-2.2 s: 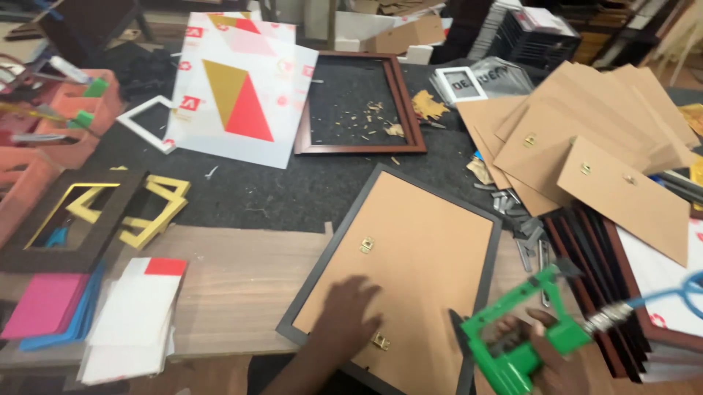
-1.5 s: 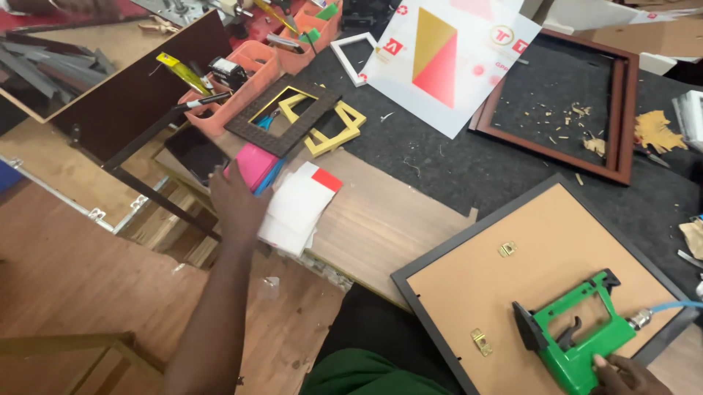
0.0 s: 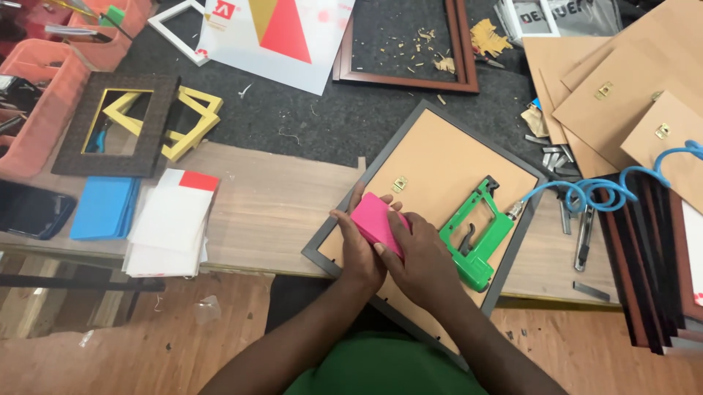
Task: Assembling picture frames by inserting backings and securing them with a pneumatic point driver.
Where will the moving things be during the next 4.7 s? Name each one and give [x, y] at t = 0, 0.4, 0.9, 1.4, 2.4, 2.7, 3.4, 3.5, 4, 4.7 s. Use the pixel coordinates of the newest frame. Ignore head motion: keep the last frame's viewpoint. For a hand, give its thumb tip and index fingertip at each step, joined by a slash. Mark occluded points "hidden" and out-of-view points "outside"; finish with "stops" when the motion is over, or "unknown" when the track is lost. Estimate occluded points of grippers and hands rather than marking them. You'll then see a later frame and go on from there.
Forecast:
green pneumatic point driver: [479, 236] [479, 236] [479, 236] [479, 236] [479, 236] [479, 236] [493, 243] [495, 238] [518, 238] outside
pink plastic hex key case: [379, 223] [378, 238] [396, 222] [395, 219] [379, 239] [382, 241] [387, 246] stops
small L-shaped hex key: hidden hidden hidden hidden [412, 242] [509, 245] hidden hidden hidden outside
left hand: [329, 213]/[362, 184] [333, 213]/[371, 194] [328, 211]/[370, 190] [327, 208]/[369, 187] [329, 213]/[360, 191] [364, 215]/[366, 188] [437, 219]/[461, 217] [449, 216]/[473, 223] [470, 232]/[485, 239] [659, 300]/[666, 252]
right hand: [378, 247]/[390, 211] [391, 236]/[395, 213] [430, 191]/[426, 179] [432, 186]/[428, 177] [426, 243]/[424, 238] [513, 244]/[506, 242] [463, 294]/[479, 253] [464, 287]/[479, 253] [520, 281]/[539, 249] outside

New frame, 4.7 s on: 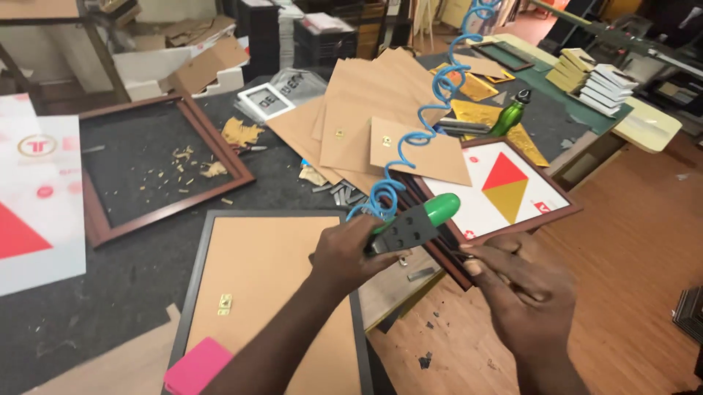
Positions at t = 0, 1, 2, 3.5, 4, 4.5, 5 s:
green pneumatic point driver: [409, 227] [409, 233] [406, 245] [403, 238] [410, 240] [421, 262] [424, 284]
small L-shaped hex key: [470, 257] [443, 250] [454, 250] [457, 259] [450, 238] [453, 247] [457, 259]
left hand: [404, 259]/[383, 227] [415, 257]/[392, 230] [420, 264]/[394, 239] [412, 262]/[387, 241] [426, 263]/[402, 244] [439, 280]/[417, 266] [425, 306]/[402, 281]
right hand: [470, 265]/[469, 246] [427, 258]/[431, 238] [436, 251]/[435, 238] [438, 252]/[439, 237] [436, 240]/[453, 253] [453, 273]/[463, 256] [459, 257]/[451, 247]

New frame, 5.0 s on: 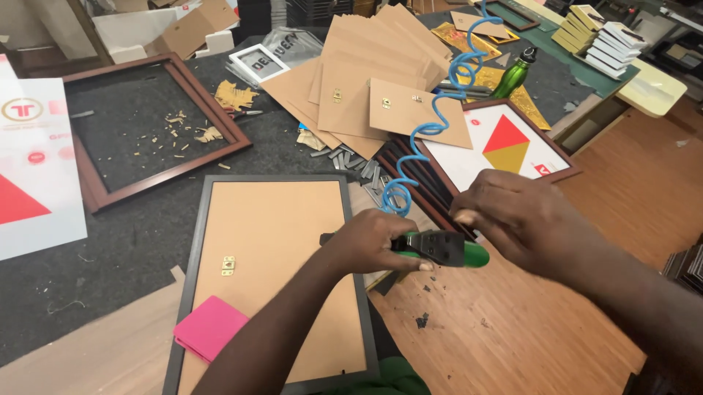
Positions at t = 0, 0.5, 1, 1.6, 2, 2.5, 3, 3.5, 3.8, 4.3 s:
green pneumatic point driver: [431, 248] [425, 242] [414, 229] [438, 265] [435, 300] [404, 190] [437, 212] [494, 241] [503, 235] [472, 273]
small L-shaped hex key: [461, 225] [466, 228] [455, 218] [436, 238] [382, 248] [332, 257] [294, 264] stops
left hand: [426, 274]/[403, 250] [424, 267]/[410, 244] [433, 250]/[406, 230] [428, 283]/[417, 264] [409, 301]/[415, 286] [399, 211]/[396, 199] [396, 215]/[411, 208] [464, 249]/[469, 239] [464, 258]/[468, 234] [413, 352]/[415, 342]
right hand: [464, 223]/[455, 213] [450, 232]/[439, 214] [442, 227]/[443, 211] [445, 252]/[446, 239] [443, 263]/[444, 258] [357, 334]/[362, 326] [462, 253]/[468, 220] [494, 259]/[489, 242] [498, 251]/[489, 231] [481, 290]/[482, 276]

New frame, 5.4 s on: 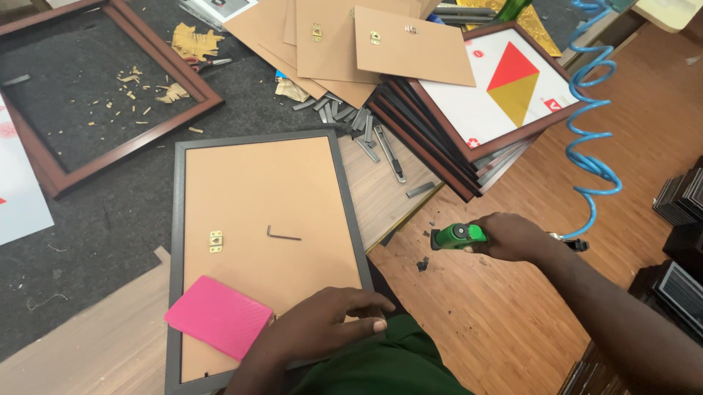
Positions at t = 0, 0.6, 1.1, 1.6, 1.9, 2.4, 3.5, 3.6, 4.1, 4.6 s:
green pneumatic point driver: [460, 235] [460, 233] [457, 230] [457, 228] [458, 227] [456, 229] [338, 159] [308, 132] [248, 68] [310, 145]
small L-shaped hex key: [281, 236] [281, 236] [281, 236] [281, 236] [281, 236] [281, 236] [281, 236] [283, 237] [290, 243] [297, 249]
left hand: [382, 326]/[390, 310] [378, 323]/[386, 310] [376, 325]/[383, 310] [374, 325]/[380, 312] [371, 328]/[379, 313] [366, 331]/[374, 316] [320, 191]/[308, 167] [294, 172]/[286, 159] [246, 125]/[238, 111] [299, 180]/[285, 153]
right hand: [472, 253]/[475, 240] [471, 251]/[474, 238] [469, 249]/[470, 235] [466, 247]/[471, 234] [469, 246]/[470, 231] [466, 246]/[466, 231] [352, 182]/[359, 153] [350, 195]/[360, 178] [277, 254]/[273, 244] [308, 254]/[293, 245]

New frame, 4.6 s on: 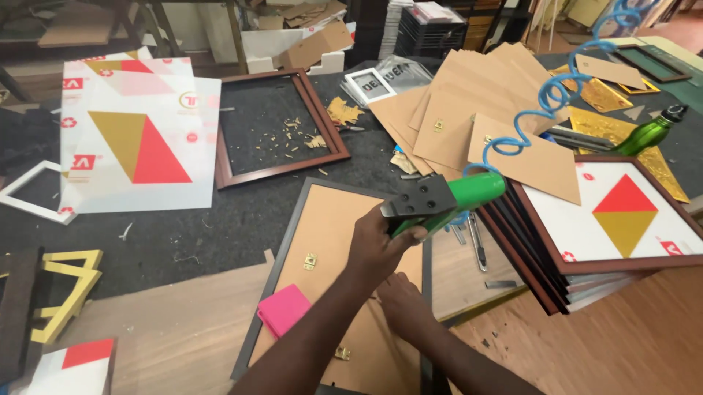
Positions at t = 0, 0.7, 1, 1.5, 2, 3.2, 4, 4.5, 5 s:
green pneumatic point driver: [437, 203] [433, 213] [414, 227] [402, 236] [410, 226] [407, 246] [412, 236] [412, 237] [418, 231]
small L-shaped hex key: [375, 296] [505, 209] [445, 210] [442, 228] [444, 243] [399, 235] [448, 245] [451, 235] [457, 248]
left hand: [423, 226]/[413, 205] [421, 233]/[412, 213] [412, 244]/[402, 237] [410, 254]/[393, 247] [409, 246]/[394, 243] [413, 260]/[398, 247] [416, 258]/[396, 250] stops
right hand: [388, 302]/[377, 289] [503, 231]/[500, 210] [448, 214]/[437, 198] [422, 234]/[415, 218] [420, 235]/[418, 226] [420, 238]/[393, 234] [461, 262]/[430, 257] [450, 251]/[438, 233] [439, 257]/[425, 234]

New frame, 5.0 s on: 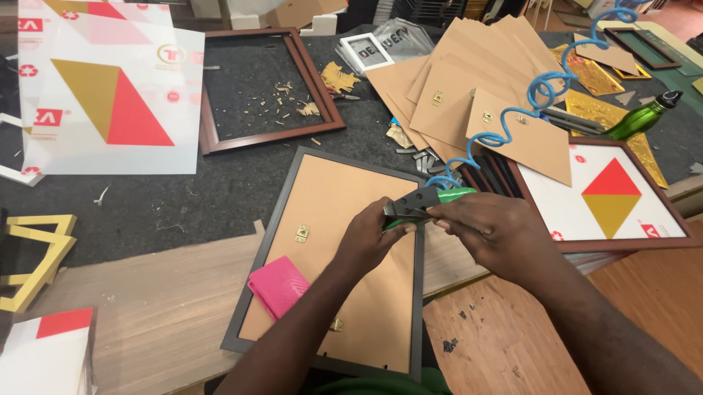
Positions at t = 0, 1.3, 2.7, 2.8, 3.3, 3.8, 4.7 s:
green pneumatic point driver: [420, 205] [404, 203] [415, 201] [415, 202] [405, 216] [393, 208] [401, 205]
small L-shaped hex key: [459, 223] [415, 186] hidden hidden [380, 151] [378, 154] [373, 158]
left hand: [415, 228]/[395, 221] [406, 221]/[391, 214] [399, 212]/[391, 197] stops
right hand: [444, 230]/[432, 207] [412, 198]/[412, 184] [365, 176]/[357, 153] [369, 170]/[361, 139] [380, 157]/[374, 136] [382, 169]/[384, 160] [377, 171]/[378, 165]

